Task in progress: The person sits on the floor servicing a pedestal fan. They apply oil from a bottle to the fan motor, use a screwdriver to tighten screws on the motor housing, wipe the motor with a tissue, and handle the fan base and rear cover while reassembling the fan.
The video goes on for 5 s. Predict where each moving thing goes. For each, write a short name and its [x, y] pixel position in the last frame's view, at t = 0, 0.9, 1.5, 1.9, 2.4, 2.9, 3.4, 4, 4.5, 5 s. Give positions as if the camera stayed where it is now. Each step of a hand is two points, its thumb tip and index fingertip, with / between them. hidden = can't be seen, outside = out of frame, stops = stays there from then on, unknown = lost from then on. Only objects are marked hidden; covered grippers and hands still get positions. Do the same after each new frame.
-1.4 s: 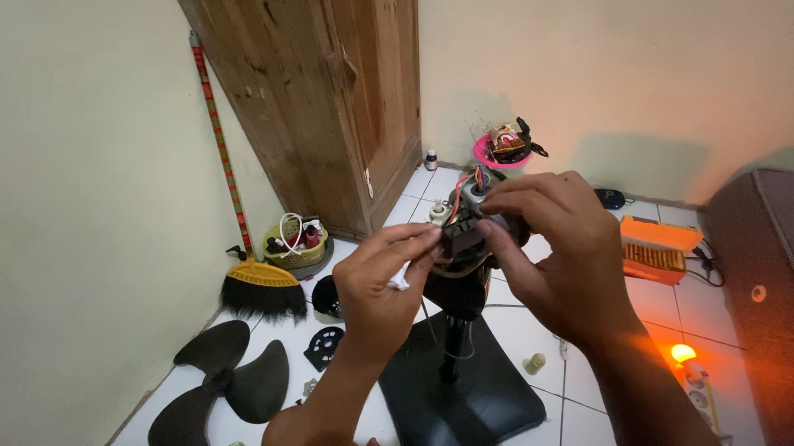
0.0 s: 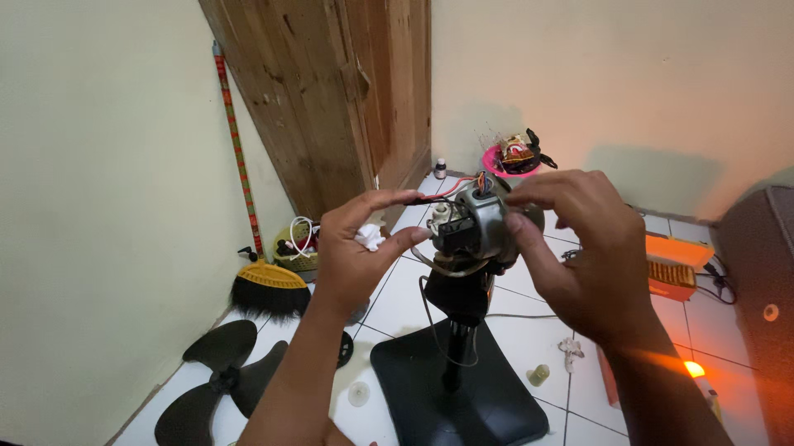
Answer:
crumpled white tissue: [368, 237] [367, 218] [388, 220] [388, 220] [379, 229] [368, 239] [380, 253] [415, 243] [438, 275] [439, 291]
red and black motor wires: [437, 196] [430, 190] [450, 195] [438, 198] [433, 189] [421, 213] [427, 221] [453, 220] [468, 226] [483, 210]
left hand: [428, 235]/[416, 194] [423, 203]/[416, 192] [449, 206]/[439, 191] [432, 185]/[427, 180] [427, 203]/[417, 195] [401, 211]/[413, 209] [417, 225]/[416, 224] [445, 210]/[443, 215] [471, 248]/[468, 242] [472, 255]/[463, 241]
right hand: [511, 218]/[515, 197] [451, 201]/[440, 185] [462, 197]/[451, 186] [454, 200]/[443, 186] [450, 199]/[443, 186] [450, 218]/[437, 209] [442, 228]/[436, 217] [466, 215]/[465, 206] [482, 228]/[478, 213] [496, 259]/[495, 211]

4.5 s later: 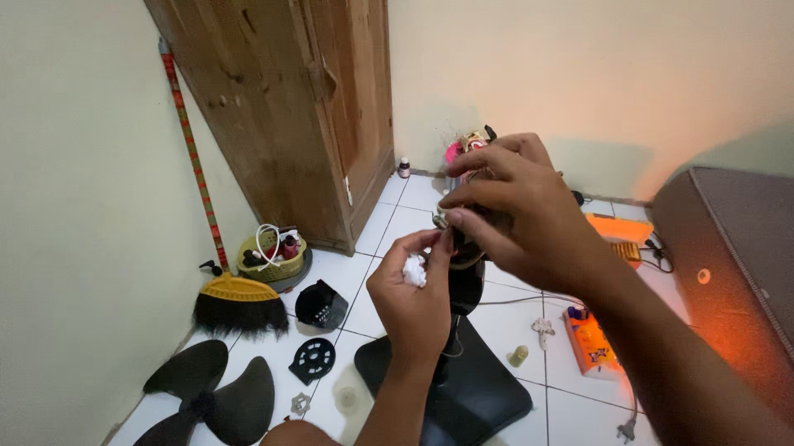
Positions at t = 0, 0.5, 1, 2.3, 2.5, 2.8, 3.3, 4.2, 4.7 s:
crumpled white tissue: [414, 270] [418, 285] [414, 280] [398, 259] [394, 251] [392, 241] [364, 233] [405, 321] [486, 297]
red and black motor wires: [444, 218] [457, 202] [456, 204] [445, 199] [443, 197] [441, 195] [428, 200] [428, 184] [428, 184]
left hand: [445, 240]/[441, 236] [447, 247]/[437, 234] [445, 248]/[441, 236] [427, 228]/[428, 216] [430, 220]/[427, 210] [425, 217]/[423, 203] [407, 220]/[408, 207] [350, 317]/[425, 282] [299, 339]/[298, 339]
right hand: [456, 220]/[451, 206] [470, 249]/[468, 202] [469, 240]/[468, 205] [487, 224]/[495, 189] [495, 206]/[494, 179] [471, 193]/[461, 179] [448, 186]/[438, 177] [420, 346]/[416, 324] [510, 298]/[500, 284]

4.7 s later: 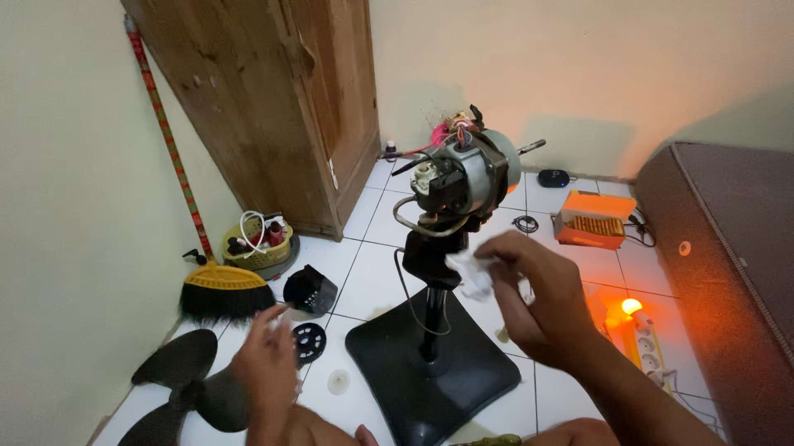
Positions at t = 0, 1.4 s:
black plastic rear motor cover: [310, 291] [316, 317]
left hand: [287, 325]/[286, 325] [322, 372]/[265, 358]
right hand: [497, 274]/[487, 260] [393, 372]/[389, 317]

